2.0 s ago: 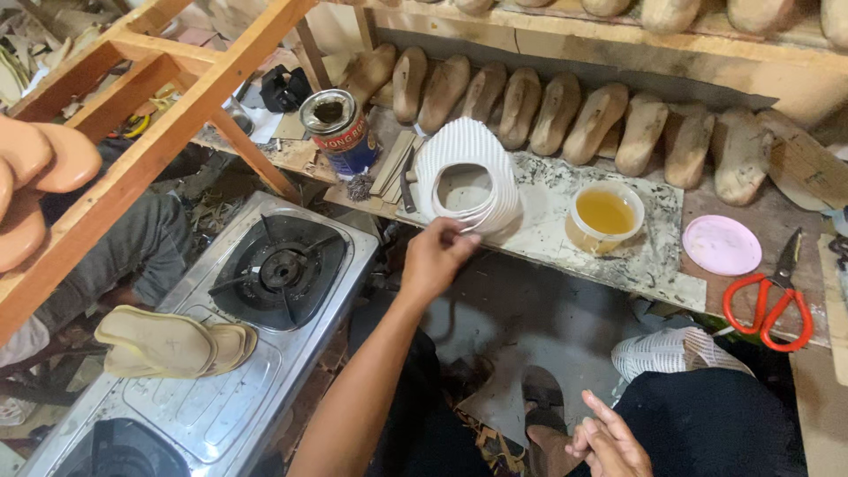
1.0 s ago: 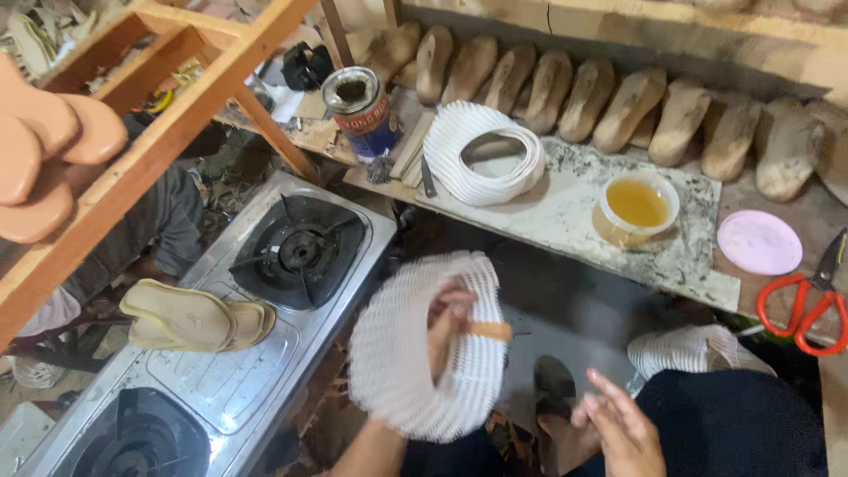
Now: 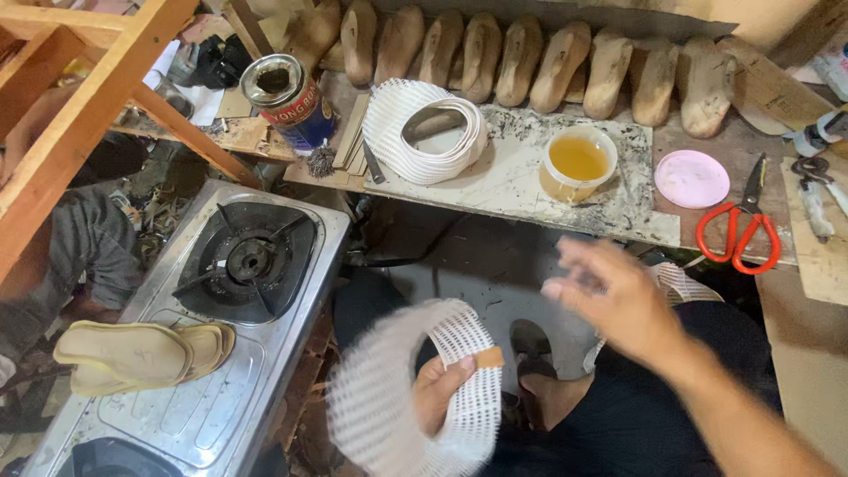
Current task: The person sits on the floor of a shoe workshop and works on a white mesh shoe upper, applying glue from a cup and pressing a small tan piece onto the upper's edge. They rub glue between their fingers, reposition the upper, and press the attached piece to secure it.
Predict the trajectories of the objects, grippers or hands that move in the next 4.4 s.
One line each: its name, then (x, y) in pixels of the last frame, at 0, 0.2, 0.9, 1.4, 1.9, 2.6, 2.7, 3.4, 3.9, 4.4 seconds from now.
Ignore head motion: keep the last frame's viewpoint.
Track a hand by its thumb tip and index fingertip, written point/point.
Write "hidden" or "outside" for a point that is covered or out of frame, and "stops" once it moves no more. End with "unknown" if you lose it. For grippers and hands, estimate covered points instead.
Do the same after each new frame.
white mesh shoe upper with tan tab: (404, 391) (395, 385) (395, 376) (443, 407) (436, 413) (499, 388) (470, 394) (436, 402) (400, 391) (452, 407)
left hand: (468, 360)/(484, 360) (470, 365)/(486, 363) (461, 331)/(478, 332) (493, 346)/(506, 345) (504, 353)/(520, 349) (484, 363)/(499, 343) (481, 350)/(496, 343) (454, 360)/(457, 344) (474, 327)/(490, 322) (490, 349)/(515, 364)
right hand: (557, 294)/(565, 248) (569, 202)/(587, 171) (558, 289)/(547, 278) (548, 365)/(521, 342) (558, 368)/(529, 368) (534, 358)/(511, 347) (539, 343)/(513, 335) (562, 193)/(578, 160) (524, 360)/(510, 322) (547, 387)/(513, 368)

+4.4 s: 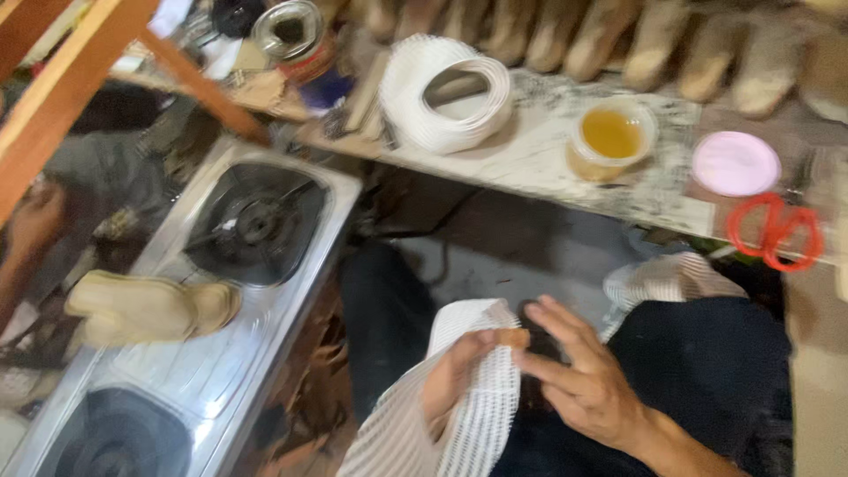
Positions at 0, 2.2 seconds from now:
white mesh shoe upper with tan tab: (448, 391) (449, 344)
left hand: (492, 336)/(517, 353) (509, 312)/(533, 322)
right hand: (549, 379)/(514, 357) (643, 416)/(698, 360)

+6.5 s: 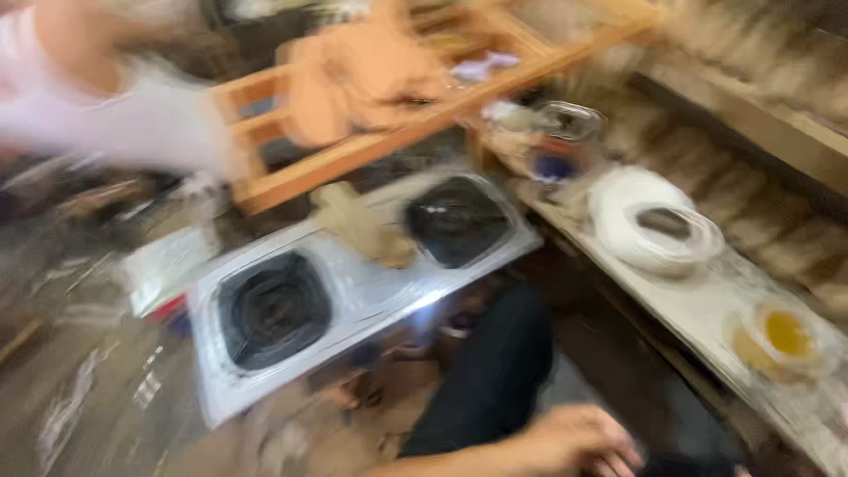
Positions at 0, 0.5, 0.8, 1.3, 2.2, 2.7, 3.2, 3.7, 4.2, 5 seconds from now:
white mesh shoe upper with tan tab: hidden outside outside (618, 422) (535, 340) (567, 386) (519, 386) (459, 348) (428, 373) (467, 398)
left hand: (614, 425)/(620, 436) (575, 440)/(583, 454) (585, 438)/(591, 452) (642, 476)/outside (602, 356)/(614, 360) (630, 376)/(644, 376) (575, 381)/(588, 385) (518, 393)/(532, 399) (503, 417)/(512, 423) (535, 405)/(554, 407)
right hand: outside/(735, 450) outside outside outside (752, 406)/(759, 408) (673, 439)/(668, 405) outside/(630, 449) outside outside outside

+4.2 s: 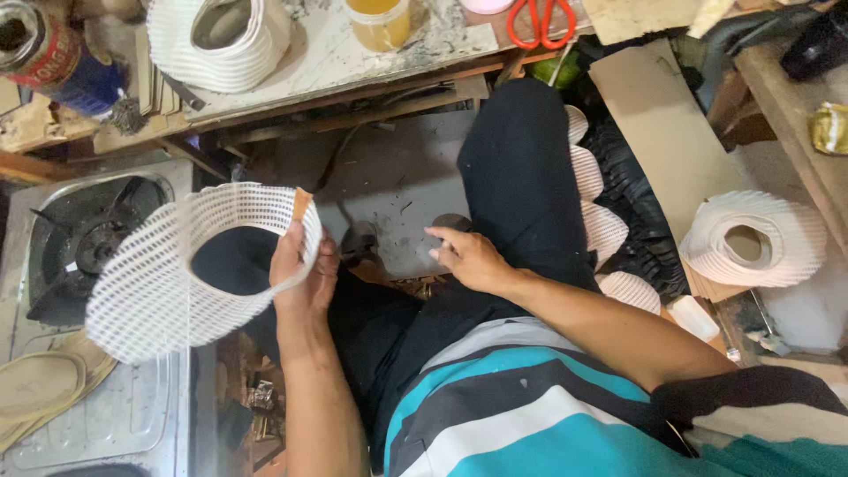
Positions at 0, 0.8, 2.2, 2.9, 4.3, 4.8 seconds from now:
white mesh shoe upper with tan tab: (199, 276) (269, 246) (344, 176) (328, 201) (322, 213) (341, 185)
left hand: (293, 214)/(305, 209) (307, 180)/(322, 164) (332, 108)/(360, 103) (296, 151)/(297, 138) (306, 135)/(315, 123) (323, 130)/(338, 122)
right hand: (423, 251)/(418, 225) (425, 115)/(419, 93) (403, 142)/(366, 116) (370, 17)/outside (370, 131)/(347, 105) (389, 133)/(351, 113)

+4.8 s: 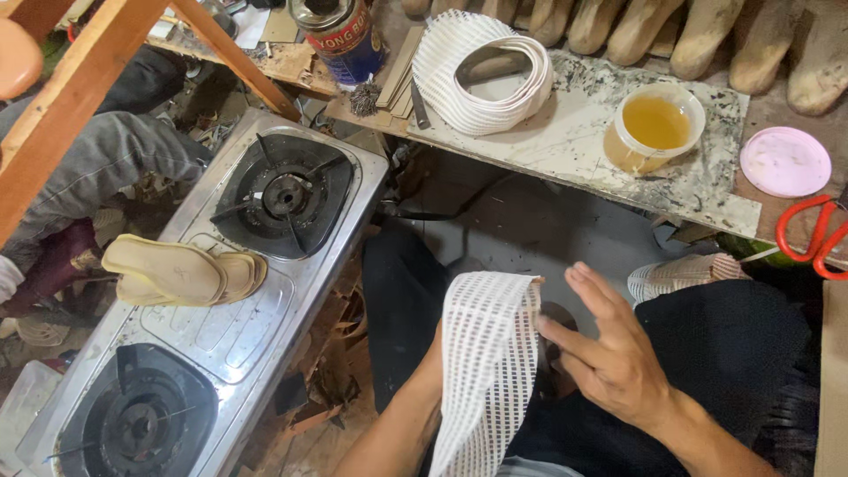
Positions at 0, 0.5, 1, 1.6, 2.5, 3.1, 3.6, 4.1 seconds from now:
white mesh shoe upper with tan tab: (485, 364) (468, 351) (436, 349) (463, 351) (473, 360) (471, 352) (472, 346) (500, 366)
left hand: (503, 300)/(521, 294) (472, 279)/(488, 276) (471, 282)/(490, 288) (487, 280)/(506, 277) (506, 281)/(527, 296) (513, 312)/(526, 322) (509, 300)/(525, 306) (546, 325)/(564, 334)
right hand: (565, 344)/(542, 315) (537, 344)/(538, 288) (607, 177)/(632, 141) (571, 306)/(571, 270) (575, 341)/(557, 319) (621, 191)/(642, 154) (617, 250)/(619, 239) (587, 338)/(570, 313)

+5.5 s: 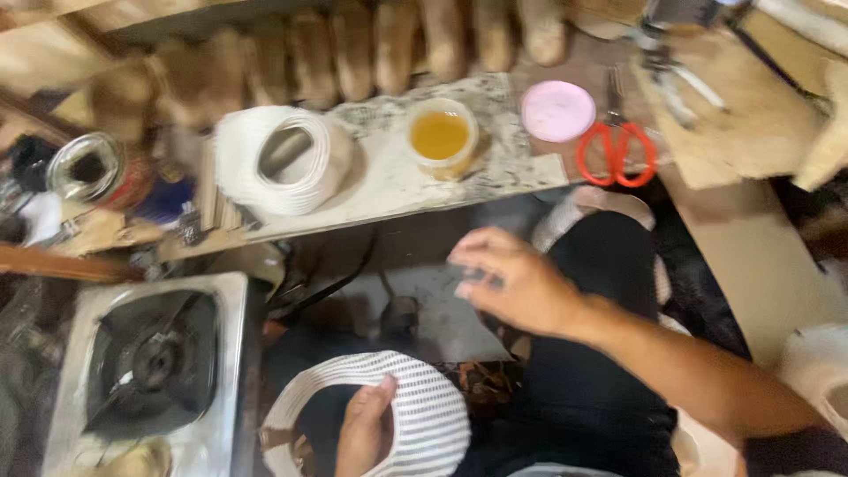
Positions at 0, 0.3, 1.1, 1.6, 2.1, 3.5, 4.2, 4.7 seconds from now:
white mesh shoe upper with tan tab: (384, 417) (395, 405) (400, 388) (407, 400) (398, 403) (381, 390) (404, 404) (402, 412)
left hand: (388, 382)/(407, 383) (403, 369)/(424, 370) (407, 335)/(431, 332) (418, 346)/(440, 348) (397, 349)/(417, 348) (399, 346)/(420, 332) (431, 364)/(449, 352) (423, 358)/(438, 347)
right hand: (464, 293)/(454, 262) (439, 165)/(442, 125) (468, 330)/(436, 318) (480, 326)/(451, 332) (471, 331)/(448, 334) (455, 269)/(441, 256) (461, 317)/(425, 322) (458, 348)/(424, 296)

